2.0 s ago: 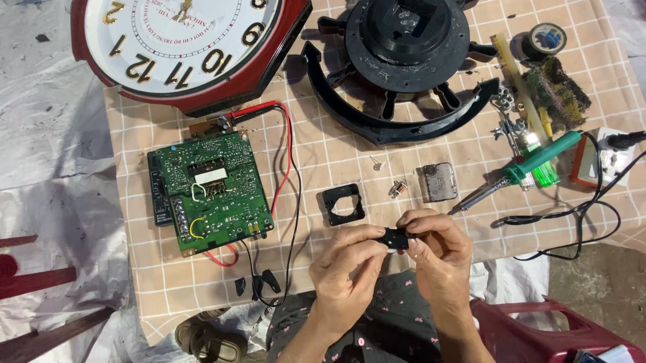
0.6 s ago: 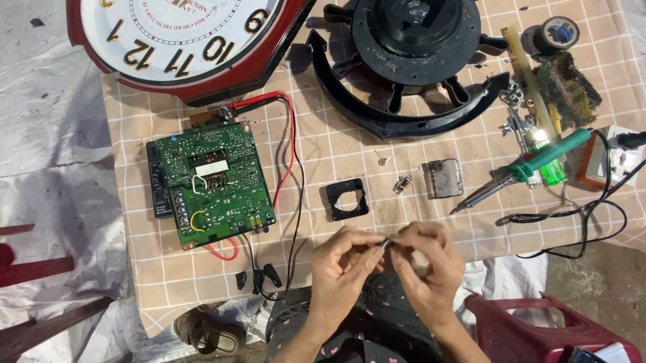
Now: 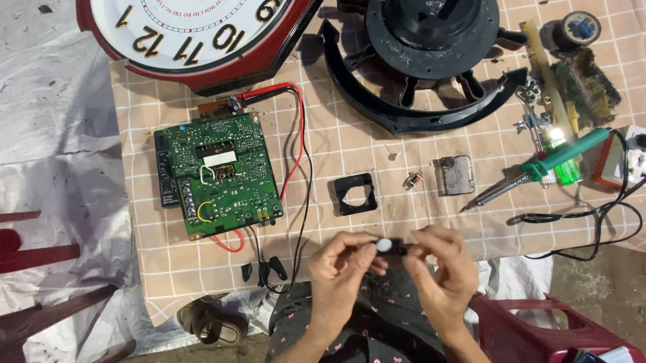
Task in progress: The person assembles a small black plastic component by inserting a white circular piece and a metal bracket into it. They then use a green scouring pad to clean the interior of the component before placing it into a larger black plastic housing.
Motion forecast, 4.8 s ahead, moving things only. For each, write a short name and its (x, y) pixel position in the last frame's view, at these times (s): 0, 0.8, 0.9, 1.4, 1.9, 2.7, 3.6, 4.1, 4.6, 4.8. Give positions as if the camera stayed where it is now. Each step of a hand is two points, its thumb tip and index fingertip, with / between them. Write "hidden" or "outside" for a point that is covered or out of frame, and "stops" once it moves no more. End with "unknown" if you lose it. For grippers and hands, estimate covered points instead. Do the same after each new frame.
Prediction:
small black plate with white disc: (392, 247) (388, 256) (383, 254) (381, 253) (393, 249) (410, 201) (431, 195) (442, 200) (469, 209) (454, 214)
left hand: (376, 251)/(378, 243) (376, 255)/(378, 255) (372, 255)/(374, 255) (371, 253)/(372, 254) (379, 243)/(378, 245) (331, 222)/(322, 195) (346, 195)/(344, 170) (350, 190)/(356, 168) (341, 199)/(340, 171) (348, 203)/(348, 171)
right hand: (410, 253)/(418, 234) (394, 267)/(400, 247) (389, 265)/(395, 244) (384, 265)/(386, 244) (396, 262)/(401, 236) (412, 216)/(410, 193) (440, 204)/(406, 194) (450, 208)/(426, 198) (470, 221)/(463, 203) (454, 228)/(452, 205)

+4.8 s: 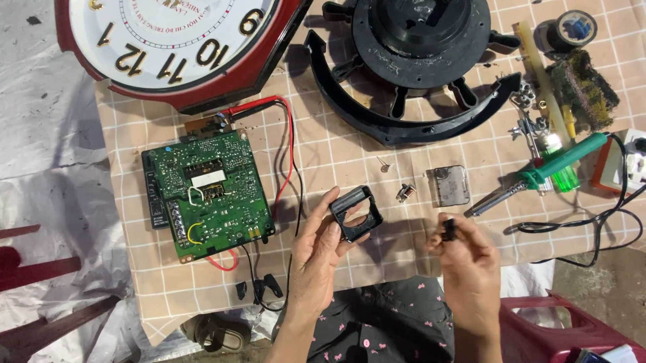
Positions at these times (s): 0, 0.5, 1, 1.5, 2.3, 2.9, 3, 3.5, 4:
small black plate with white disc: (448, 230) (380, 240) (372, 246) (374, 247) (370, 247) (378, 244) (379, 245) (380, 248) (366, 247)
black square plastic housing: (356, 213) (374, 230) (372, 232) (375, 233) (374, 237) (381, 234) (384, 234) (385, 234) (367, 234)
left hand: (337, 226)/(337, 190) (348, 240)/(354, 204) (359, 244)/(358, 209) (369, 246)/(363, 212) (372, 247)/(360, 214) (369, 245)/(366, 219) (372, 245)/(367, 218) (369, 244)/(363, 218) (366, 248)/(359, 230)
right hand: (448, 245)/(447, 220) (390, 245)/(388, 224) (381, 250)/(382, 228) (386, 249)/(389, 232) (390, 247)/(386, 240) (393, 242)/(415, 218) (398, 245)/(402, 229) (397, 248)/(391, 234) (376, 247)/(373, 236)

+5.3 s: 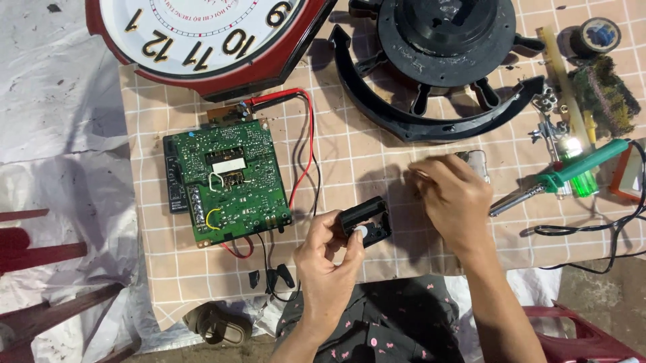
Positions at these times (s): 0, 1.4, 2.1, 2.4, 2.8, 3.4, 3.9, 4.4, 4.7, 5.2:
small black plate with white disc: (364, 233) (379, 256) (380, 251) (371, 247) (365, 245) (366, 244) (367, 242) (386, 250) stops
black square plastic housing: (364, 223) (380, 243) (381, 238) (371, 234) (364, 233) (368, 233) (370, 231) (391, 238) stops
tiny gear on a thin shaft: hidden (410, 268) (411, 271) (404, 243) (396, 213) hidden hidden (394, 209) stops
left hand: (359, 233)/(346, 219) (372, 257)/(357, 242) (372, 249)/(354, 236) (363, 247)/(348, 236) (359, 248)/(343, 231) (354, 241)/(349, 215) (351, 241)/(352, 216) (374, 245)/(376, 219) stops
right hand: (432, 175)/(413, 169) (409, 269)/(412, 261) (413, 270)/(413, 265) (433, 253)/(435, 248) (397, 219)/(399, 215) (421, 194)/(433, 176) (437, 212)/(441, 199) (394, 254)/(400, 233) (399, 253)/(400, 237) (396, 256)/(401, 239)

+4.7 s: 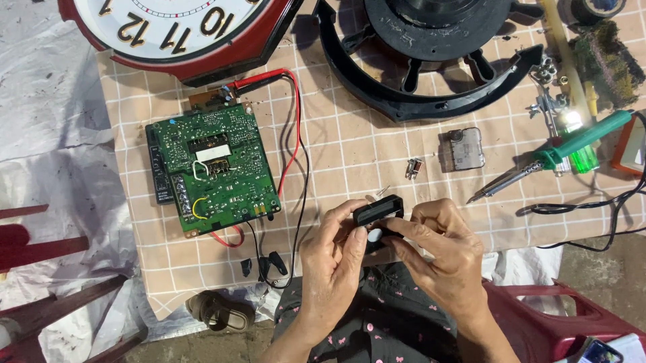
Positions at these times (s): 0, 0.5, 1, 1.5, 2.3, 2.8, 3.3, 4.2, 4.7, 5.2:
small black plate with white disc: (376, 237) (377, 238) (381, 234) (396, 233) (400, 225) (400, 227) (392, 234) (369, 220) (373, 221) (391, 233)
black square plastic housing: (378, 222) (381, 224) (382, 220) (383, 219) (387, 215) (387, 218) (383, 221) (360, 210) (363, 210) (383, 217)
small metal bracket with copper coil: (413, 168) (413, 168) (413, 168) (413, 168) (413, 168) (413, 168) (413, 168) (416, 166) (419, 198) (377, 234)
left hand: (364, 229)/(366, 202) (365, 229)/(367, 204) (369, 229)/(369, 203) (370, 226)/(370, 201) (371, 229)/(368, 204) (375, 231)/(371, 210) (368, 230)/(364, 208) (343, 219)/(337, 197) (345, 218)/(341, 195) (363, 222)/(362, 199)
right hand: (390, 237)/(389, 220) (386, 240)/(391, 222) (402, 235)/(404, 219) (404, 233)/(411, 231) (396, 230)/(415, 215) (397, 227)/(414, 218) (407, 224)/(415, 223) (421, 171)/(426, 159) (419, 210)/(427, 189) (379, 250)/(383, 220)

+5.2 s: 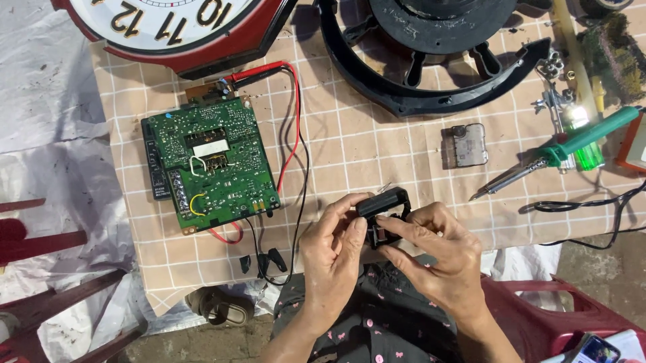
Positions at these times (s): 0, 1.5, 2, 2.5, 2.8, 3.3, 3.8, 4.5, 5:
small black plate with white disc: (393, 232) (401, 233) (412, 236) (414, 235) (417, 232) (418, 236) (421, 236) (427, 228) (418, 230)
black square plastic housing: (385, 216) (392, 219) (404, 219) (404, 218) (406, 218) (404, 223) (406, 226) (413, 220) (404, 223)
small metal bracket with copper coil: (378, 233) (387, 235) (400, 238) (405, 236) (405, 233) (407, 241) (408, 242) (410, 238) (406, 241)
left hand: (365, 220)/(363, 197) (385, 230)/(372, 198) (398, 238)/(394, 206) (405, 240)/(405, 225) (402, 240)/(400, 226) (406, 250)/(386, 199) (408, 251)/(399, 206) (407, 243)/(397, 199) (399, 240)/(392, 206)
right hand: (380, 249)/(385, 218) (410, 239)/(412, 213) (419, 230)/(418, 215) (420, 223)/(425, 215) (423, 220)/(422, 212) (421, 219)/(421, 215) (428, 226)/(441, 218) (422, 245)/(422, 238) (440, 233)/(443, 222)

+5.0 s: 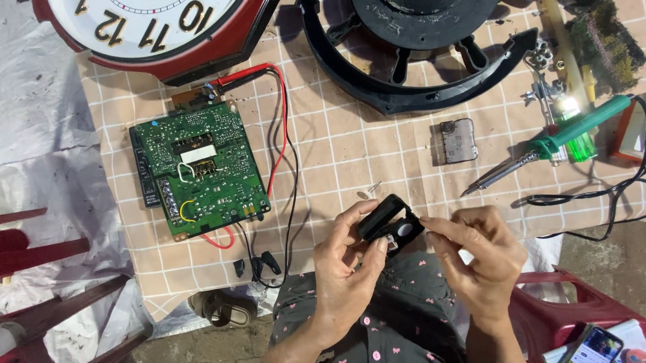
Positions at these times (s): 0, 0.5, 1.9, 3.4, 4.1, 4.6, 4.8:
small black plate with white disc: (405, 230) (411, 236) (397, 253) (399, 217) (408, 233) (411, 242) (411, 243)
black square plastic housing: (391, 223) (396, 225) (383, 239) (386, 217) (390, 227) (393, 230) (395, 231)
small metal bracket with copper coil: (391, 242) (396, 245) (382, 254) (384, 234) (392, 250) (390, 254) (390, 246)
left hand: (386, 241)/(378, 206) (395, 242)/(388, 205) (388, 260)/(377, 219) (370, 234)/(366, 203) (388, 245)/(376, 209) (387, 241)/(388, 206) (399, 254)/(389, 209)
right hand: (429, 231)/(431, 220) (429, 230)/(426, 222) (398, 232)/(400, 231) (397, 236)/(408, 233) (420, 234)/(418, 215) (409, 226)/(407, 221) (412, 224)/(407, 220)

